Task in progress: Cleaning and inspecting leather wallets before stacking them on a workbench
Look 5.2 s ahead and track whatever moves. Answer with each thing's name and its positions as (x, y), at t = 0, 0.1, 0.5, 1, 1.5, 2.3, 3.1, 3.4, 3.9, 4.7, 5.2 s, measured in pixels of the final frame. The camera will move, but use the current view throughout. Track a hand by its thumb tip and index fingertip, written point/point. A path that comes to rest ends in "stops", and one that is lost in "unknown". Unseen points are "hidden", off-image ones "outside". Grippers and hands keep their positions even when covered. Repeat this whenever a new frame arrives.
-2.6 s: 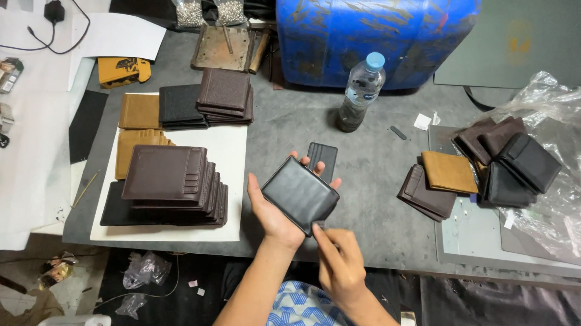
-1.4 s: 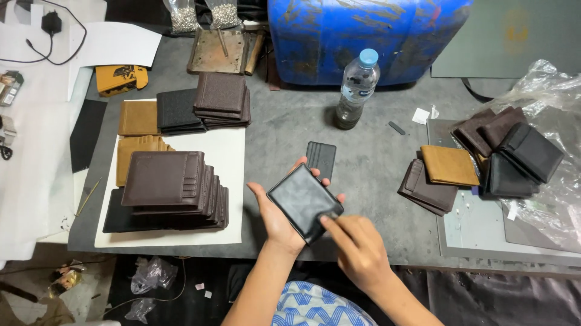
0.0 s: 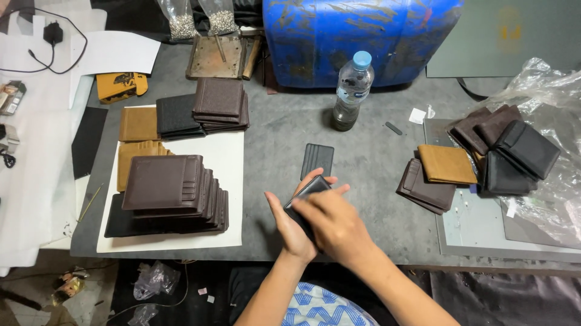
black leather bifold wallet: (307, 201) (306, 213) (302, 208) (294, 202) (312, 208) (299, 203) (304, 198) (299, 206) (302, 214) (323, 220) (304, 198)
small gray cleaning cloth: hidden hidden (321, 215) (310, 243) (351, 192) (302, 214) (299, 222) (307, 218) (332, 198) (336, 194) (324, 207)
left hand: (264, 194)/(319, 170) (265, 192)/(324, 168) (252, 183)/(306, 166) (242, 185)/(284, 162) (270, 198)/(313, 176) (264, 191)/(328, 185) (271, 195)/(341, 196) (262, 190)/(329, 197) (276, 186)/(316, 179) (286, 189)/(337, 188) (291, 204)/(320, 191)
right hand: (308, 212)/(294, 203) (318, 200)/(305, 191) (337, 222)/(320, 215) (326, 246)/(314, 238) (356, 197)/(350, 189) (315, 226)/(301, 220) (314, 225)/(303, 216) (318, 229)/(311, 218) (340, 204)/(331, 200) (346, 199)/(334, 194) (335, 213)/(322, 211)

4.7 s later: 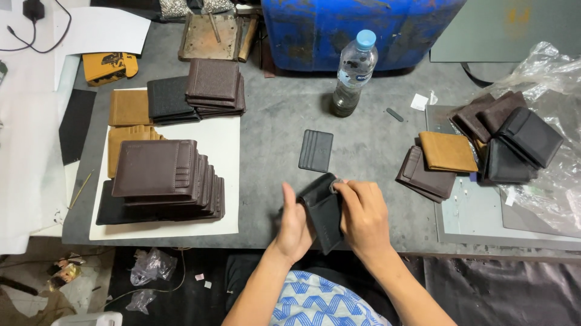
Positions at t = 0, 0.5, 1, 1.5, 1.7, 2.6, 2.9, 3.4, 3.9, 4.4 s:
black leather bifold wallet: (322, 211) (303, 188) (299, 185) (297, 184) (305, 184) (304, 195) (305, 192) (300, 200) (302, 192) (301, 195)
small gray cleaning cloth: (337, 185) (324, 198) hidden hidden hidden (323, 205) (318, 208) (311, 212) (305, 215) (321, 186)
left hand: (285, 179)/(337, 178) (290, 194)/(319, 181) (291, 188)/(325, 179) (280, 198)/(329, 174) (289, 197)/(334, 192) (275, 192)/(332, 179) (278, 190)/(329, 179) (257, 181)/(318, 164) (253, 180)/(302, 160) (261, 185)/(310, 163)
right hand: (347, 190)/(335, 184) (336, 204)/(322, 201) (327, 206)/(315, 204) (320, 207)/(308, 210) (319, 214)/(307, 215) (335, 210)/(322, 210) (326, 212)/(314, 214) (328, 216)/(318, 201) (309, 253)/(303, 224) (316, 223)/(325, 187)

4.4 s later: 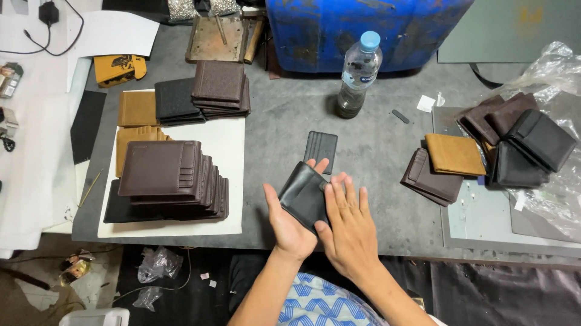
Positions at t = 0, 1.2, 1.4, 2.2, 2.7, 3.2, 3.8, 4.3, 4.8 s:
black leather bifold wallet: (304, 195) (302, 194) (298, 194) (301, 178) (303, 155) (297, 154) (293, 159) (358, 284) (329, 291)
small gray cleaning cloth: (325, 186) (364, 199) (366, 192) (333, 185) (398, 82) (372, 22) (387, 45) (407, 60) (408, 56)
clear plastic bottle with blue cap: (360, 76) (360, 76) (360, 76) (360, 76) (360, 76) (359, 58) (365, 73) (368, 78) (372, 78)
left hand: (265, 184)/(314, 162) (253, 179)/(302, 153) (251, 178)/(300, 152) (301, 174)/(313, 147) (294, 147)/(301, 123) (289, 145)/(295, 124) (294, 167)/(312, 129) (347, 250)/(353, 244) (403, 259)/(410, 260)
right hand: (319, 222)/(328, 187) (369, 199)/(360, 193) (369, 189)/(362, 187) (323, 187)/(329, 172) (405, 81)/(406, 84) (391, 30)/(371, 23) (378, 56)/(390, 34) (393, 64)/(407, 48) (395, 64)/(411, 45)

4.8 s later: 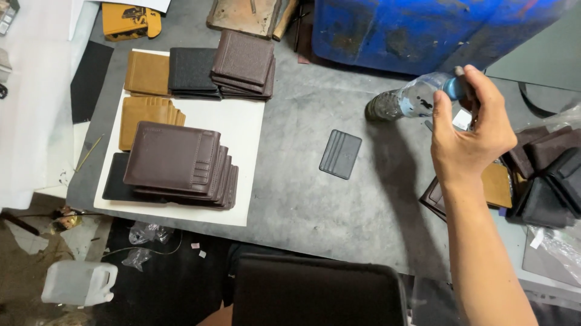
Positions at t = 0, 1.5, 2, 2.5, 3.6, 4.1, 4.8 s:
black leather bifold wallet: (318, 292) (321, 208) (323, 201) (320, 205) (330, 201) (313, 208) (316, 204)
small gray cleaning cloth: (463, 83) (465, 65) (414, 169) hidden hidden hidden hidden
clear plastic bottle with blue cap: (415, 99) (437, 109) stops
left hand: (396, 274)/(403, 276) (287, 182)/(337, 170) (291, 176)/(335, 162) (285, 185)/(334, 170) (290, 187)/(343, 175) (286, 191)/(344, 180) (269, 191)/(323, 173)
right hand: (445, 88)/(471, 73) (475, 87)/(477, 62) (430, 189)/(428, 172) (335, 251)/(334, 221) (301, 264)/(302, 223) (317, 239)/(334, 199) (302, 266)/(306, 233)

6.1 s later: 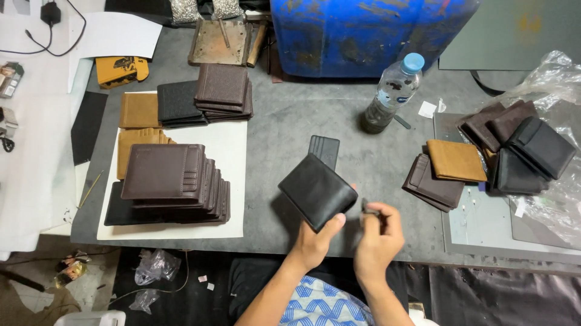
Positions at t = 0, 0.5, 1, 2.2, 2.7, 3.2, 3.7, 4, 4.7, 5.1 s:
black leather bifold wallet: (317, 192) (340, 199) (320, 210) (321, 222) (326, 235) (326, 240) (323, 235) (323, 234) (310, 234) (315, 239)
small gray cleaning cloth: (369, 208) (360, 221) (350, 236) (345, 194) (350, 193) (339, 200) (363, 183) (365, 183) (323, 210) (326, 210)
left hand: (343, 215)/(350, 190) (322, 195)/(312, 180) (296, 187)/(341, 193) (307, 195)/(340, 206) (324, 209)/(341, 208) (320, 205)/(343, 216) (316, 204)/(338, 210) (318, 203)/(338, 205) (297, 193)/(331, 192) (305, 202)/(330, 221)
right hand: (369, 216)/(368, 207) (353, 228)/(350, 222) (356, 233)/(347, 226) (358, 206)/(351, 196) (358, 196)/(350, 186) (346, 200)/(339, 191) (370, 182)/(364, 174) (376, 181)/(367, 172) (332, 207)/(318, 199) (329, 199)/(319, 195)

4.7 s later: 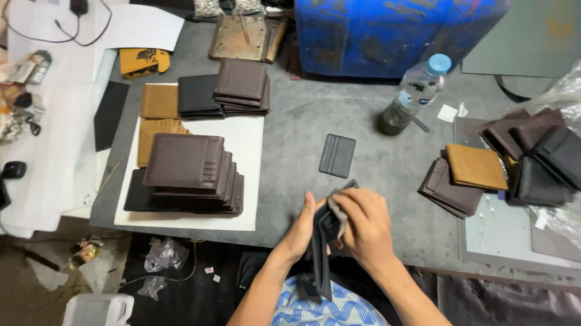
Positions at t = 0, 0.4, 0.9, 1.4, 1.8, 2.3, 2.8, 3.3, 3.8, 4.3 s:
black leather bifold wallet: (323, 234) (328, 239) (316, 220) (305, 226) (304, 210) (309, 220) (312, 232) (318, 242) (324, 240) (318, 227)
small gray cleaning cloth: (338, 210) (341, 210) (334, 203) (315, 202) (319, 199) (325, 197) (331, 194) (348, 197) (332, 197) (346, 226)
left hand: (312, 191)/(346, 193) (320, 201)/(343, 221) (303, 198)/(326, 191) (300, 204)/(316, 181) (286, 186)/(301, 175) (285, 187)/(292, 209) (296, 191)/(302, 215) (302, 200)/(308, 220) (315, 195)/(306, 217) (293, 189)/(290, 211)
right hand: (348, 207)/(333, 198) (345, 199)/(335, 194) (343, 195)/(334, 192) (313, 192)/(315, 183) (303, 223)/(293, 217) (319, 210)/(309, 202) (340, 183)/(331, 179) (359, 189)/(350, 184) (341, 192)/(335, 186) (356, 229)/(348, 221)

